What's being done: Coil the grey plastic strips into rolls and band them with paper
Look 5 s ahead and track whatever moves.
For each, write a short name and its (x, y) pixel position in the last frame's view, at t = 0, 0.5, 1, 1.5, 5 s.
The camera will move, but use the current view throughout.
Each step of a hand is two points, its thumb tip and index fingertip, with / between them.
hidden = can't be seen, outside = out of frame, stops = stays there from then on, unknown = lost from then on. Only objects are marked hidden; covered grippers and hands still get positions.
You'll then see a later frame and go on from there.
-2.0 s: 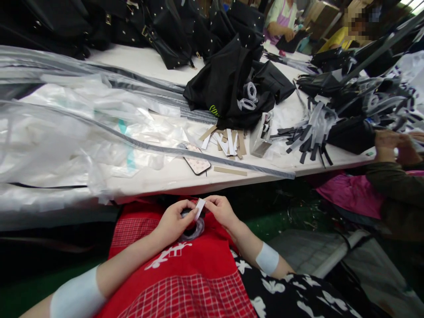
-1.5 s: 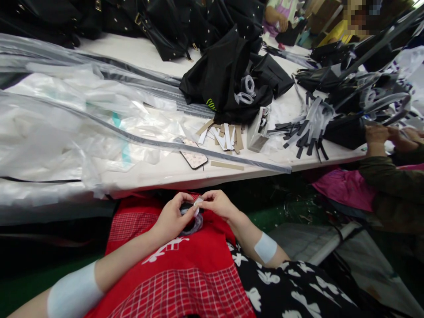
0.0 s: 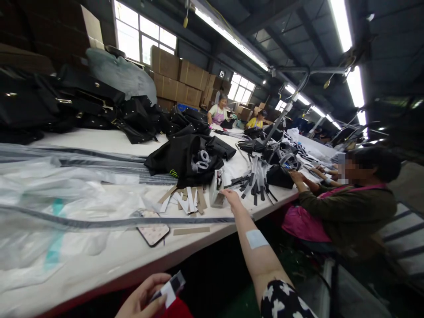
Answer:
grey plastic strip coil: hidden hidden (157, 272) (148, 273) hidden
right hand: (220, 189)/(221, 193) (221, 199)/(222, 203) (198, 230)/(200, 234) (161, 273)/(167, 279) (198, 145)/(198, 141)

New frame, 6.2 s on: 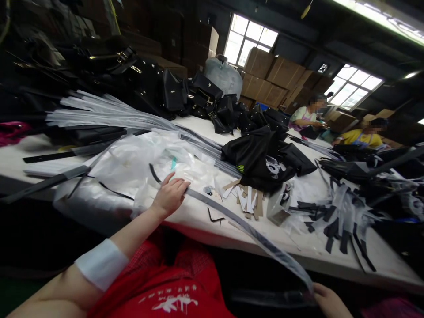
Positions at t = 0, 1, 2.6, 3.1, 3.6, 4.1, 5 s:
long grey plastic strip: (255, 234) (236, 275) (215, 248) (240, 250) (227, 250) (228, 240) (226, 233)
left hand: (182, 192)/(191, 186) (220, 273)/(205, 278) unknown
right hand: (312, 293)/(314, 299) (253, 275)/(256, 293) (221, 280)/(208, 293) (252, 254)/(249, 254) (229, 277)/(212, 292) unknown

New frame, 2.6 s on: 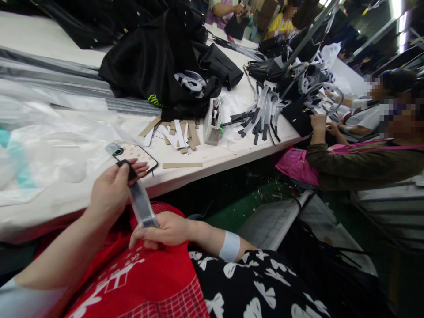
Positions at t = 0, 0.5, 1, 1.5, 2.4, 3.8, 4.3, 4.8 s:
long grey plastic strip: (141, 203) (178, 187) (157, 196) (152, 188) (151, 183) (172, 186) (157, 182) (164, 198)
right hand: (137, 235)/(134, 249) (181, 185)/(182, 185) (144, 226)/(140, 244) unknown

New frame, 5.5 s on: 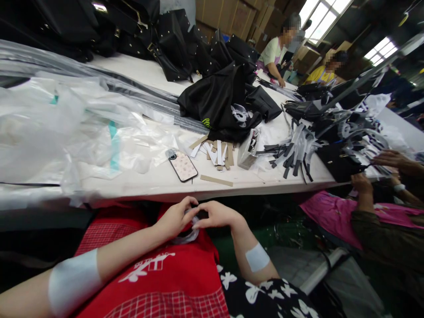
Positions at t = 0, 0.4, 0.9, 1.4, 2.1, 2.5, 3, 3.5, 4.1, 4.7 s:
long grey plastic strip: (188, 227) (178, 232) (178, 233) (182, 232) (179, 233) stops
white and brown paper band: (217, 180) (214, 180) (210, 182) (188, 235) (182, 228) (186, 229) (188, 222) (193, 217) (189, 216) (187, 220)
left hand: (198, 209)/(198, 207) (189, 210)/(188, 218) (189, 210)/(188, 220) (191, 212)/(191, 221) (190, 210)/(188, 220) (190, 211)/(188, 220) (191, 216)/(187, 225) (191, 222)/(190, 226) (189, 219)/(185, 223) (192, 226)/(187, 227)
right hand: (193, 226)/(192, 220) (220, 185)/(220, 178) (220, 189)/(217, 189) (196, 233)/(202, 237) (189, 233)/(193, 234) (185, 229)/(188, 230) (191, 215)/(194, 217) (187, 213)/(191, 219) (192, 218)/(190, 221) (190, 218)/(190, 221)

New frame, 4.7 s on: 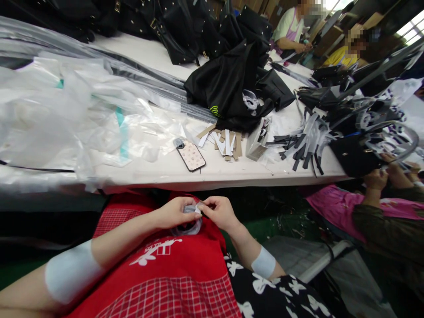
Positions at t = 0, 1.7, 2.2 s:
long grey plastic strip: (189, 220) (199, 199) (190, 188)
white and brown paper band: (198, 209) (201, 201) (193, 189)
left hand: (202, 215)/(196, 215) (204, 198)/(204, 196) (194, 189)/(193, 184)
right hand: (200, 207)/(199, 209) (256, 157)/(255, 163) (197, 193)/(198, 201)

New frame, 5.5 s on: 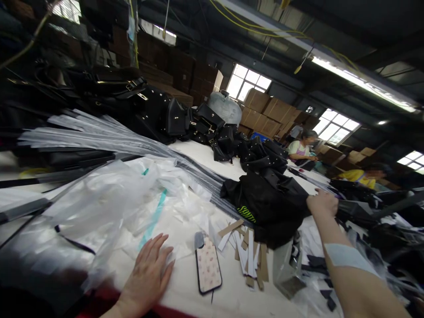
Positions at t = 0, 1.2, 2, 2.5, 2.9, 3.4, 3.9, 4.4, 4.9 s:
long grey plastic strip: hidden (199, 175) outside outside outside outside outside outside outside
left hand: (171, 261)/(173, 250) (165, 259)/(168, 253) (130, 218)/(116, 206) outside outside outside outside outside (255, 298)/(256, 289)
right hand: (311, 195)/(312, 189) (202, 182)/(205, 178) unknown

